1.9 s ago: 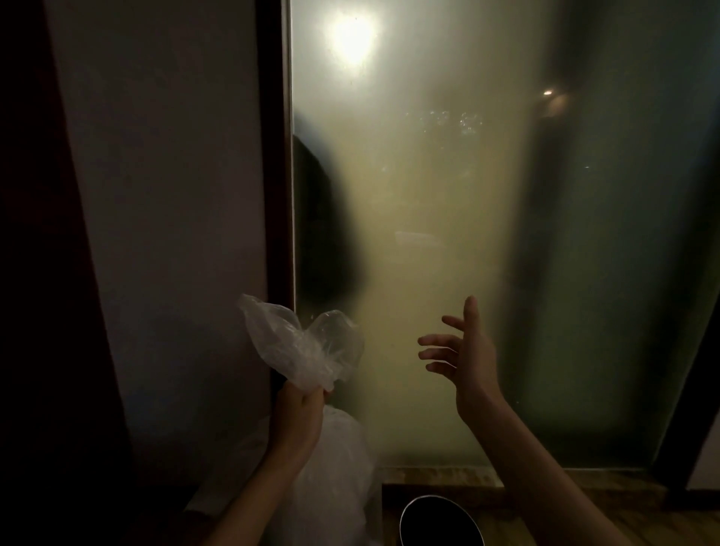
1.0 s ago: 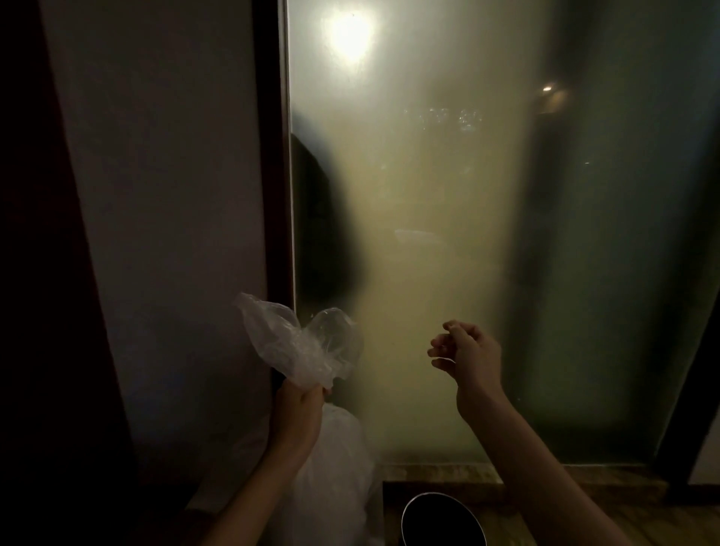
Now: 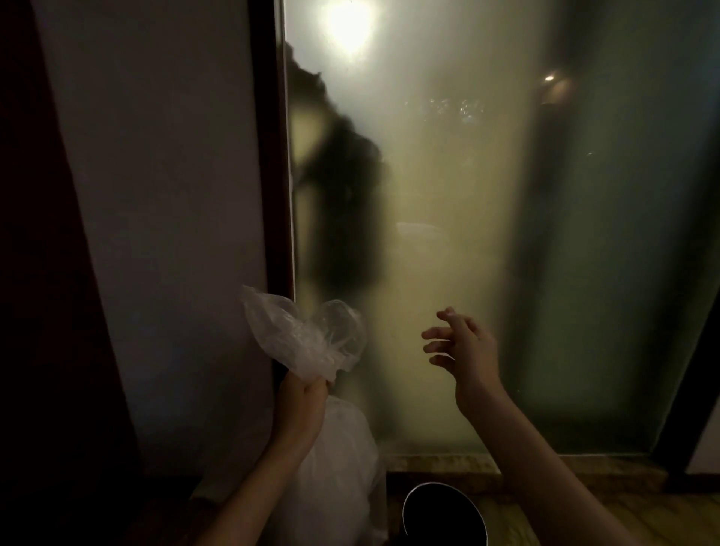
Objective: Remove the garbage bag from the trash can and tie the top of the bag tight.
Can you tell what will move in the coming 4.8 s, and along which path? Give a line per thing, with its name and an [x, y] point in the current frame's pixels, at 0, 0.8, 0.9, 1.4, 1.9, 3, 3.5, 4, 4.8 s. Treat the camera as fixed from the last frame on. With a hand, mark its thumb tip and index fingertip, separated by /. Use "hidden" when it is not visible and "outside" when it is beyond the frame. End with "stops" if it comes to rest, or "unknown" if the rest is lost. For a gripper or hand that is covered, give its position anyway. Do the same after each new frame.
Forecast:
filled white garbage bag: [332, 453] [336, 438] [341, 420] [376, 282] [478, 216] outside outside outside outside
left hand: [324, 374]/[319, 390] [356, 361]/[360, 368] [365, 355]/[366, 353] [383, 244]/[383, 248] [480, 180]/[487, 176] outside outside outside outside
right hand: [448, 311]/[434, 314] [350, 381]/[355, 372] [345, 352]/[345, 352] [411, 237]/[412, 238] [492, 192]/[508, 179] outside outside outside outside

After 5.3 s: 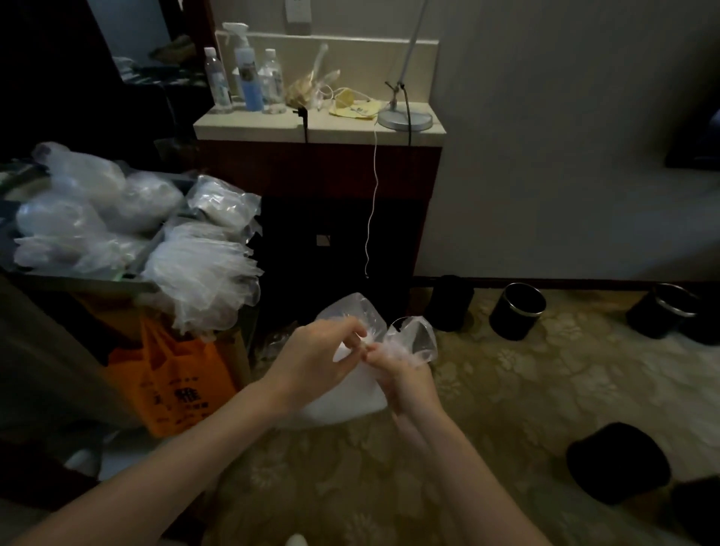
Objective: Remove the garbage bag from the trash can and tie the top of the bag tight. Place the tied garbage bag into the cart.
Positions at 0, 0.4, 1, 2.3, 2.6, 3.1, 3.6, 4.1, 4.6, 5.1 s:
filled white garbage bag: [347, 377] [321, 303] [267, 260] [253, 194] [207, 200] [128, 190] [133, 215] [127, 214] stops
empty clear plastic bin liner: hidden hidden hidden hidden hidden hidden hidden hidden [210, 236] [214, 206]
left hand: [363, 352]/[363, 336] [318, 259]/[313, 239] [272, 217]/[272, 203] [242, 154]/[241, 150] [187, 157]/[186, 153] [109, 166]/[105, 164] [115, 188]/[118, 186] [147, 180]/[148, 172] [199, 183]/[206, 177] [210, 181]/[214, 176]
right hand: [366, 362]/[362, 351] [325, 260]/[325, 265] [326, 193]/[279, 203] [241, 146]/[243, 151] [192, 156]/[191, 157] [118, 167]/[107, 163] [143, 195]/[126, 185] [185, 184]/[179, 184] [213, 222]/[225, 219] [220, 192]/[217, 200]

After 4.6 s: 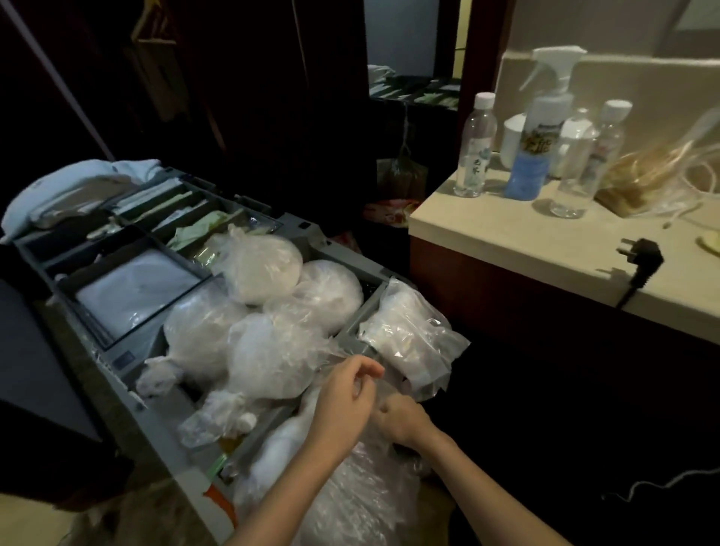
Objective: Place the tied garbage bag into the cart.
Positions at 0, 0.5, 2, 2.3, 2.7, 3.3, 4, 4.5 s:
empty clear plastic bin liner: [354, 450] [378, 420] [432, 338] [452, 349] [513, 404] outside outside outside
left hand: [368, 378]/[384, 372] [388, 369]/[398, 366] [392, 268]/[398, 274] [367, 277]/[377, 284] [385, 286]/[401, 295] outside outside outside
right hand: [371, 410]/[390, 425] [401, 378]/[390, 383] [527, 269]/[526, 288] [592, 269]/[569, 281] [668, 387]/[625, 343] outside outside outside

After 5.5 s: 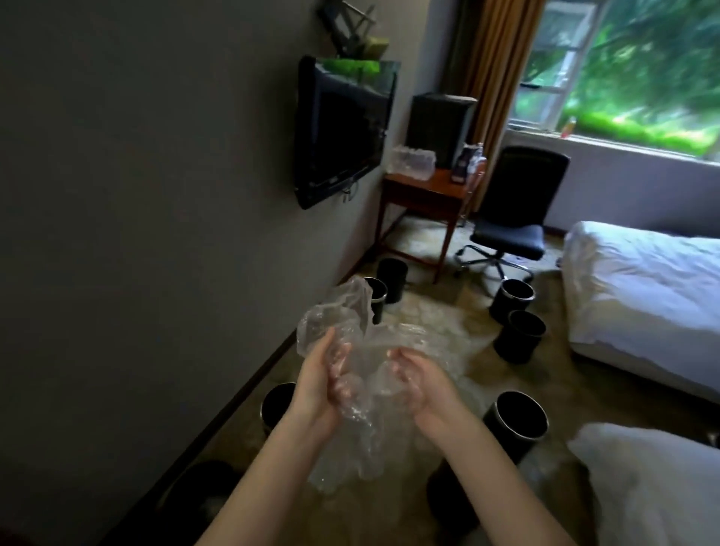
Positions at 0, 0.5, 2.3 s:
empty clear plastic bin liner: [362, 383] [475, 351] [532, 219]
left hand: [341, 331]/[349, 349] [474, 312]/[472, 320] [524, 203]/[522, 204]
right hand: [395, 353]/[389, 358] [519, 341]/[513, 337] [564, 226]/[584, 221]

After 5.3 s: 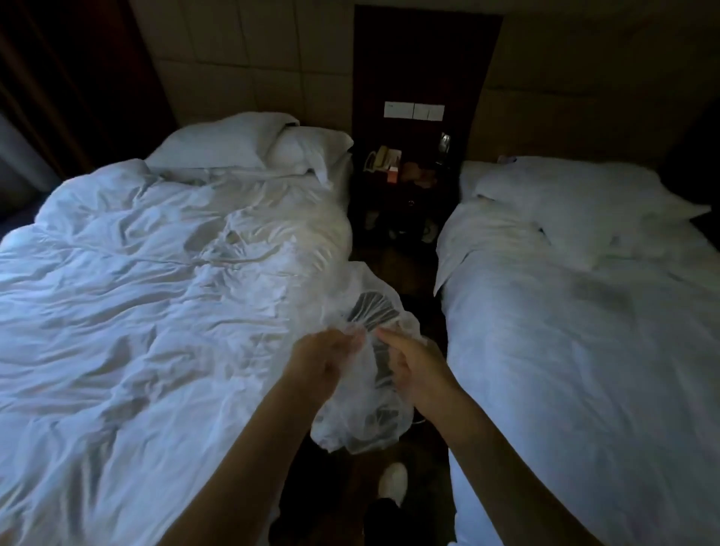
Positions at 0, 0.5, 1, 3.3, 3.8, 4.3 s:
empty clear plastic bin liner: [360, 366] [409, 235] [433, 191] [412, 259] [368, 262] [394, 285]
left hand: [352, 338]/[354, 332] [385, 232]/[387, 225] [414, 173]/[404, 173] unknown

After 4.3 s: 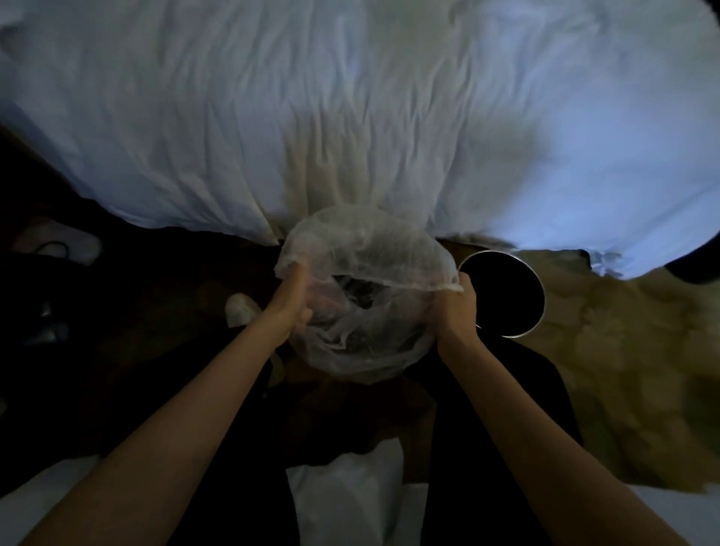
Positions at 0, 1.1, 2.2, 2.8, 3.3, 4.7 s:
empty clear plastic bin liner: [366, 295] [345, 305] [343, 309] [342, 301] [343, 313] [348, 300]
left hand: [304, 263]/[327, 290] [289, 299]/[292, 309] [277, 312]/[278, 313] [308, 257]/[298, 284] [295, 283]/[290, 289] [351, 290]/[327, 281]
right hand: [443, 280]/[436, 281] [391, 293]/[405, 290] [397, 300]/[392, 302] [371, 256]/[373, 270] [390, 279]/[374, 296] [411, 293]/[414, 290]

